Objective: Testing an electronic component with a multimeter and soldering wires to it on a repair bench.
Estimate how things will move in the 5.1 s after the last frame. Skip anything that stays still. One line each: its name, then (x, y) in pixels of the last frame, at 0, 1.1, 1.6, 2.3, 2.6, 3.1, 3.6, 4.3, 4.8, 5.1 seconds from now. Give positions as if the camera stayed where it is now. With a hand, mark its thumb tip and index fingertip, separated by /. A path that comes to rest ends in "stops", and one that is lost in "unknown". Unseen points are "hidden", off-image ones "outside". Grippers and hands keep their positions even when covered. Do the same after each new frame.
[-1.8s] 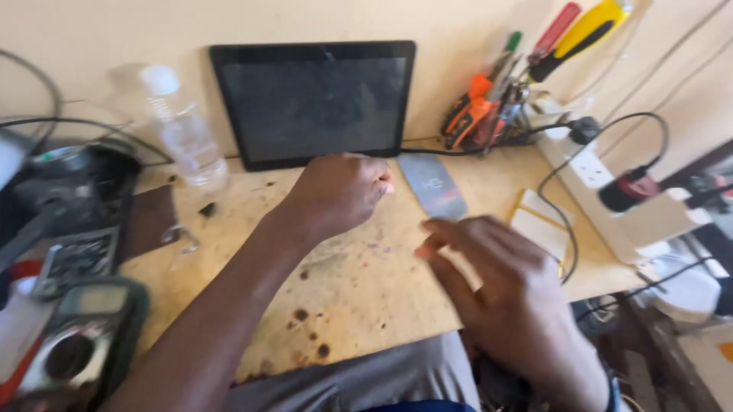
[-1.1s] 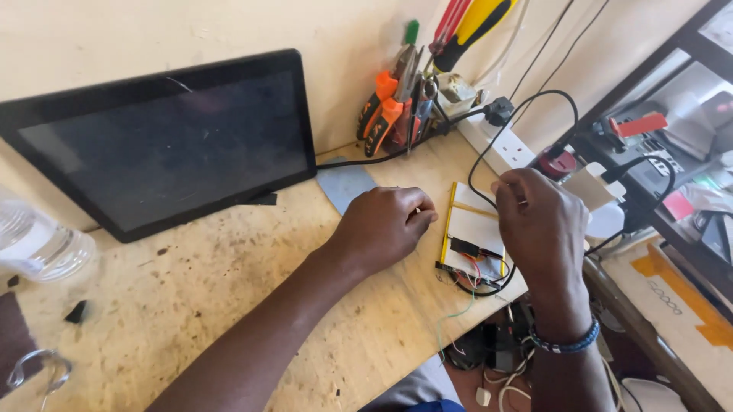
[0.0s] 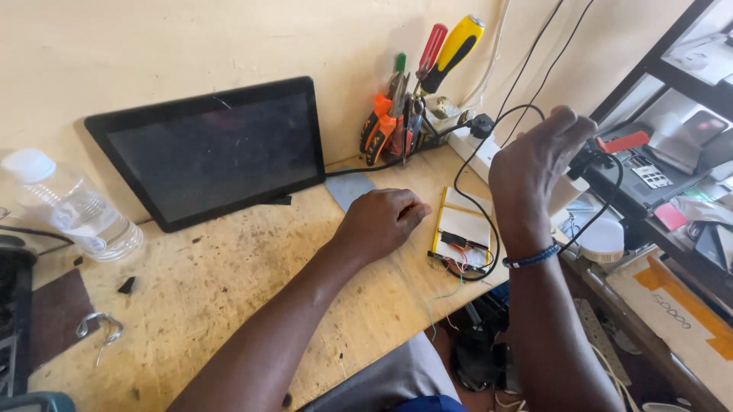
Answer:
white battery pack with yellow edges and wires: (465, 229) (465, 229) (465, 229) (455, 231) (427, 231) (287, 239) (242, 255) (214, 276) (224, 292) (224, 275)
black USB cable: (466, 164) (463, 165) (467, 165) (447, 178) (424, 175) (354, 202) (337, 224) (385, 246) (357, 280) (373, 288)
left hand: (423, 207)/(421, 212) (426, 207)/(415, 218) (425, 210)/(412, 221) (438, 223)/(420, 233) (433, 212)/(404, 242) (278, 215)/(273, 219) (220, 234)/(231, 237) (199, 260)/(208, 252) (208, 271)/(202, 284) (197, 262)/(209, 271)
right hand: (534, 149)/(548, 113) (537, 152)/(541, 129) (526, 141)/(526, 120) (492, 196)/(485, 219) (458, 202)/(452, 209) (434, 185)/(446, 172) (363, 237)/(348, 222) (429, 199)/(399, 205) (288, 291)/(252, 272) (301, 269)/(295, 268)

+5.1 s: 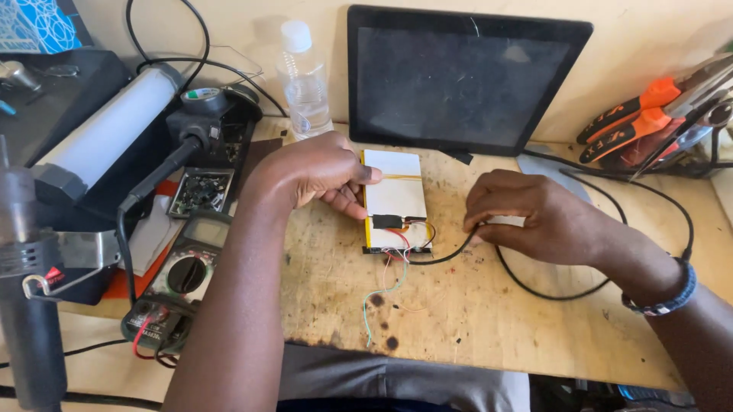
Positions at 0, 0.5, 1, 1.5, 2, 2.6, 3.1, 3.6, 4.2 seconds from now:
white battery pack with yellow edges and wires: (395, 200) (396, 211) (389, 249) (385, 246) (384, 248) (386, 250) (389, 249) (375, 266) (375, 266)
black USB cable: (544, 296) (550, 309) (537, 289) (533, 290) (535, 290) (535, 292) (537, 293) (538, 299) (527, 282)
left hand: (381, 177)/(383, 190) (386, 183)/(369, 196) (422, 254)/(424, 238) (416, 234)/(419, 230) (414, 231)/(419, 230) (412, 228)/(419, 229) (411, 225)/(420, 229) (446, 185)/(437, 191) (440, 169)/(434, 158)
right hand: (471, 233)/(465, 229) (483, 228)/(469, 229) (470, 186)/(464, 184) (475, 183)/(476, 188) (479, 188)/(478, 186) (481, 190)/(477, 188) (481, 190)/(478, 188) (477, 184)/(479, 194) (292, 226)/(287, 208)

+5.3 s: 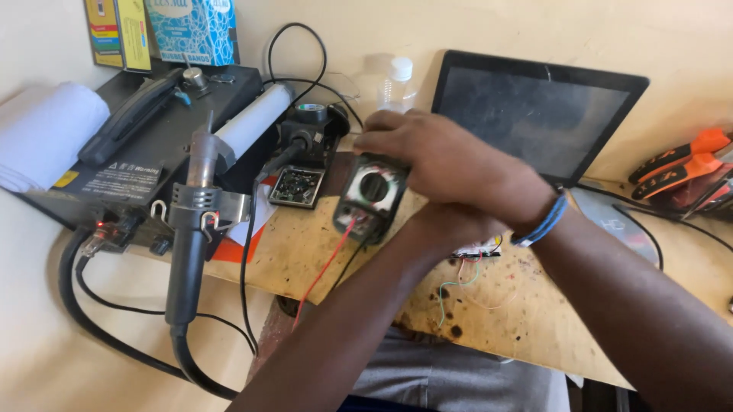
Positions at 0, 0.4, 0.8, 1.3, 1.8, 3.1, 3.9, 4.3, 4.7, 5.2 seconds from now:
teal digital multimeter: (373, 189) (412, 170) (408, 174) (392, 162) (392, 166) (399, 173) (401, 177) (399, 181) (400, 180) (407, 178)
left hand: (526, 205)/(513, 202) (530, 224)/(522, 225) (441, 115)/(420, 94) (400, 99)/(399, 99) (406, 106)/(400, 104) (437, 111)/(424, 108) (437, 115)/(419, 111) (428, 115)/(420, 109) stops
right hand: (420, 166)/(347, 146) (440, 161)/(402, 136) (436, 156)/(410, 108) (412, 203)/(412, 176) (412, 209)/(405, 188) (421, 171)/(419, 168) (395, 182)/(412, 176) (397, 179)/(404, 174) (399, 178)/(401, 176) (444, 139)/(443, 142)

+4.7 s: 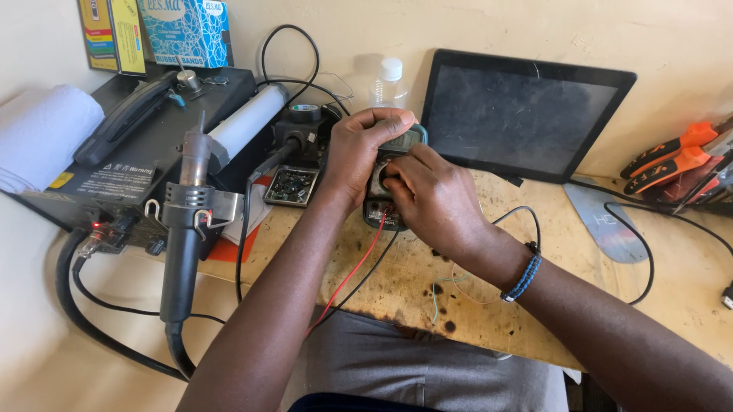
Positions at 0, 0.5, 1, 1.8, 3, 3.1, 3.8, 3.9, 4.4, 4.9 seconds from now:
red test probe with lead: (349, 275) (349, 275) (349, 275) (387, 322) (520, 192) (493, 192) (541, 168) (534, 172) (556, 130) (539, 188)
black test probe with lead: (366, 275) (366, 275) (366, 275) (396, 325) (490, 258) (510, 263) (519, 168) (513, 165) (520, 166) (478, 186)
left hand: (415, 116)/(408, 110) (412, 114)/(411, 111) (419, 119)/(414, 118) (364, 225)/(362, 270) (504, 288)/(490, 241) (535, 284)/(514, 270) (482, 134)/(505, 136) (475, 128)/(498, 131) (532, 201)/(521, 215) (481, 214)/(481, 202)
right hand: (388, 177)/(390, 175) (432, 137)/(431, 141) (346, 283)/(333, 283) (395, 274)/(383, 281) (467, 215)/(474, 234) (460, 213)/(450, 225) (504, 223)/(513, 217) (500, 212)/(491, 213) (492, 163)/(489, 161) (507, 211)/(494, 204)

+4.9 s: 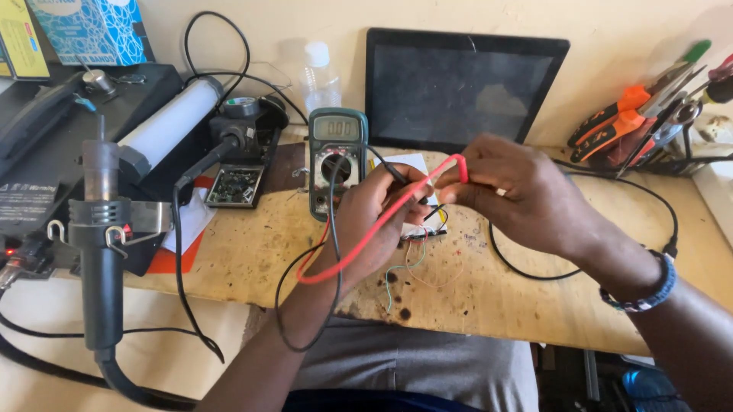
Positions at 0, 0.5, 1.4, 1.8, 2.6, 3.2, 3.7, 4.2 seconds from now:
red test probe with lead: (462, 169) (468, 192) (400, 190) (394, 191) (395, 207) (390, 208) stops
black test probe with lead: (395, 174) (382, 206) (409, 203) (415, 210) (480, 193) (469, 188) (469, 195) (469, 196)
left hand: (414, 201)/(425, 186) (401, 211)/(396, 196) (433, 212)/(442, 197) (438, 217)/(436, 200) (393, 213)/(369, 209) (393, 215)/(394, 190) stops
right hand: (446, 194)/(434, 188) (446, 210)/(445, 209) (436, 202)/(419, 203) (432, 216)/(425, 196) (457, 221)/(452, 210) (450, 225)/(446, 216) (444, 223)/(446, 216) (442, 221)/(445, 215)

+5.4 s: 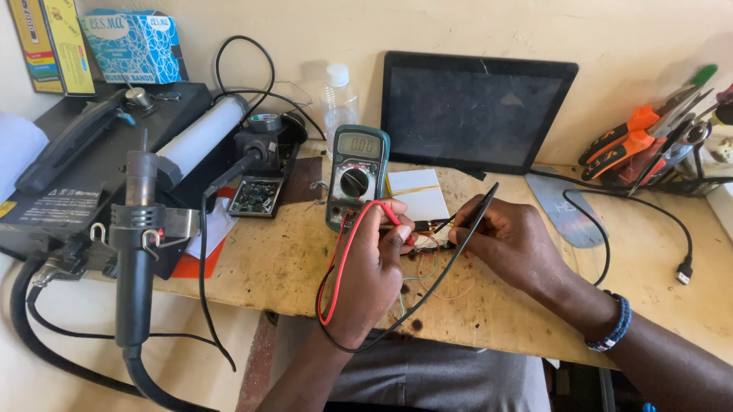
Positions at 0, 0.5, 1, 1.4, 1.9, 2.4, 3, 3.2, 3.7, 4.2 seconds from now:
red test probe with lead: (395, 220) (397, 220) (401, 222) (404, 220) (403, 220) (403, 220) (400, 220) (393, 215) (337, 224) (268, 209)
black test probe with lead: (481, 208) (481, 209) (481, 209) (479, 210) (479, 209) (479, 209) (478, 211) (461, 206) (345, 206) (281, 194)
left hand: (401, 227)/(403, 208) (402, 227)/(404, 213) (406, 230)/(410, 216) (411, 228)/(416, 220) (409, 228)/(414, 222) (410, 228)/(414, 223) (407, 226)/(411, 219) (406, 223)/(408, 205) (360, 209)/(381, 190) (418, 239)/(397, 271)
right hand: (450, 233)/(454, 228) (453, 233)/(452, 227) (451, 235)/(452, 229) (450, 236)/(451, 227) (449, 238)/(452, 228) (453, 238)/(455, 229) (450, 237)/(454, 230) (445, 226)/(447, 223) (379, 239)/(380, 232) (311, 171)/(292, 180)

